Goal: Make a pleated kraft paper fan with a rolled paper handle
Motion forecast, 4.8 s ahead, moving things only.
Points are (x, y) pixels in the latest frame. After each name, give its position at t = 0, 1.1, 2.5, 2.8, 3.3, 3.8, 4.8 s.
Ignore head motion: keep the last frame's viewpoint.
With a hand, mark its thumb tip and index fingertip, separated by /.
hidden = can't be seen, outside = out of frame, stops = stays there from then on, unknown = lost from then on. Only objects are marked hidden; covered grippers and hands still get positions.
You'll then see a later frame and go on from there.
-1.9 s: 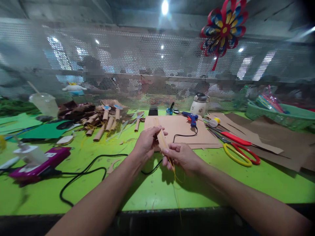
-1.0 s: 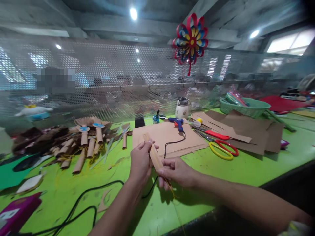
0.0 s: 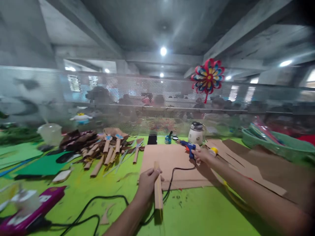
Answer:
pleated kraft paper strip with yellow string: (158, 187) (160, 188) (163, 191) stops
blue hot glue gun: (190, 147) (197, 155) (193, 182) stops
left hand: (161, 168)/(161, 172) (164, 170)/(165, 176) (167, 172)/(167, 181) (167, 174)/(166, 182) (167, 174)/(166, 184) (167, 172)/(167, 181) (167, 173)/(167, 180)
right hand: (189, 147)/(188, 146) (199, 156)/(193, 160) (194, 180)/(195, 194) (193, 180)/(194, 195) (191, 181)/(193, 195) (192, 180)/(192, 193) (191, 181)/(194, 196)

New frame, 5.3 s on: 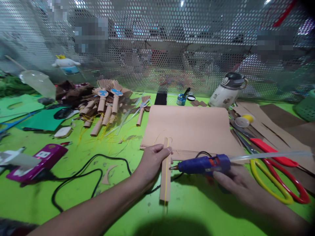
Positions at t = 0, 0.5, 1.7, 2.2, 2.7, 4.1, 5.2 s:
blue hot glue gun: (208, 166) (205, 161) (204, 165) (206, 165) (207, 172) (208, 181) (206, 180)
right hand: (211, 172)/(210, 184) (209, 167)/(207, 180) (208, 169)/(206, 183) (211, 171)/(208, 184) (212, 180)/(214, 192) (215, 190)/(213, 198) (212, 186)/(214, 198)

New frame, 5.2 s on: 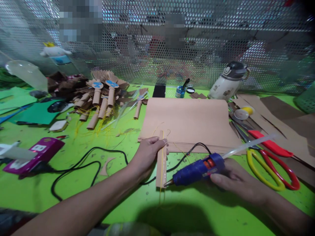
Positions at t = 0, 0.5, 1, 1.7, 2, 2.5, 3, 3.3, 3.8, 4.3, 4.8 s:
pleated kraft paper strip with yellow string: (161, 160) (164, 162) (163, 161) (161, 159) (161, 158) (157, 153) (163, 157) (158, 151) (152, 142) (146, 135) (145, 135)
blue hot glue gun: (202, 170) (203, 155) (202, 163) (203, 174) (210, 165) (217, 178) (205, 167) (211, 199) (206, 232) outside outside
left hand: (169, 141)/(168, 148) (172, 142)/(170, 148) (169, 142)/(169, 146) (167, 140)/(168, 145) (168, 139)/(168, 145) (164, 132)/(163, 137) (167, 135)/(169, 138) (162, 131)/(163, 135) (154, 125)/(155, 128) (144, 119)/(147, 121) (142, 120)/(145, 123)
right hand: (208, 176)/(210, 187) (207, 162)/(204, 173) (208, 170)/(206, 183) (211, 181)/(210, 191) (218, 174)/(213, 186) (227, 185)/(213, 190) (210, 167)/(195, 177) (221, 204)/(192, 202) (215, 230)/(189, 233) outside outside

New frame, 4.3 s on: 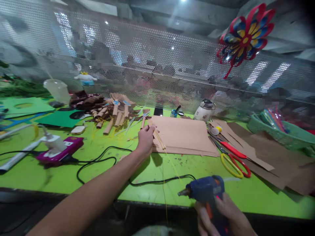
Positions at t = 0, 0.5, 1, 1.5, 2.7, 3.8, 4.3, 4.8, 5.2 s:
pleated kraft paper strip with yellow string: (156, 136) (155, 135) (158, 138) (160, 141) (161, 143) (162, 145) (162, 143) (164, 141) (166, 140)
blue hot glue gun: (208, 193) (208, 188) (196, 133) (190, 135) stops
left hand: (157, 124)/(157, 127) (155, 125)/(156, 128) (159, 127)/(159, 130) (162, 129)/(161, 132) (160, 130)/(160, 135) (161, 131)/(160, 136) (160, 131)/(159, 136) (161, 132)/(161, 136) (162, 133)/(162, 135)
right hand: (213, 196)/(194, 204) (212, 193)/(202, 206) (196, 130)/(192, 134) unknown

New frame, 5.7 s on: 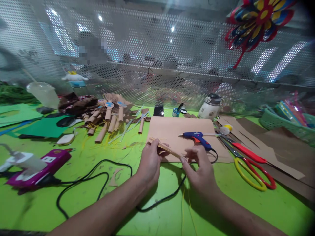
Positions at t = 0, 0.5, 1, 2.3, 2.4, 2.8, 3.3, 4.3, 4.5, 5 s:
pleated kraft paper strip with yellow string: (166, 149) (167, 148) (170, 145) (173, 147) (174, 147) (173, 149) (173, 157) (172, 154) (173, 156) (175, 158)
left hand: (161, 140)/(161, 143) (164, 137)/(163, 141) (178, 147)/(173, 143) (177, 145)/(176, 149) (177, 145)/(176, 148) (175, 145)/(176, 146) (173, 144)/(177, 146) (172, 144)/(178, 146) (174, 146)/(180, 148) (177, 148)/(183, 150)
right hand: (184, 159)/(185, 154) (180, 158)/(179, 156) (183, 156)/(181, 154) (177, 166)/(175, 160) (178, 166)/(175, 160) (176, 168)/(173, 161) (172, 177)/(172, 163) (188, 159)/(186, 169) (199, 137)/(196, 142) (195, 139)/(200, 144)

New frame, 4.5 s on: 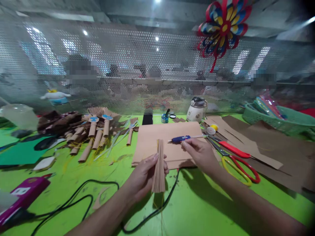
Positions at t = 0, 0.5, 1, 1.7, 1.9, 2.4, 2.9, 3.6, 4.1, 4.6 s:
pleated kraft paper strip with yellow string: (159, 167) (161, 169) (160, 166) (161, 165) (161, 165) (162, 167) (172, 179) (176, 185) (176, 184) (167, 170)
blue hot glue gun: (184, 140) (183, 141) (197, 127) (198, 138) (201, 135) (196, 144) (204, 129) (188, 140) (185, 140) (183, 141)
left hand: (159, 156)/(165, 158) (161, 158)/(168, 159) (161, 158)/(169, 157) (162, 158)/(169, 160) (162, 159)/(168, 161) (164, 161)/(169, 162) (174, 173)/(179, 175) (177, 181)/(184, 183) (178, 182)/(183, 181) (169, 168)/(175, 165)
right hand: (182, 143)/(181, 148) (183, 144)/(188, 148) (194, 133)/(193, 134) (202, 148)/(197, 151) (202, 145)/(198, 146) (201, 154)/(198, 154) (197, 142)/(195, 140) (189, 155)/(184, 151) (184, 154)/(180, 149) (178, 149)/(177, 145)

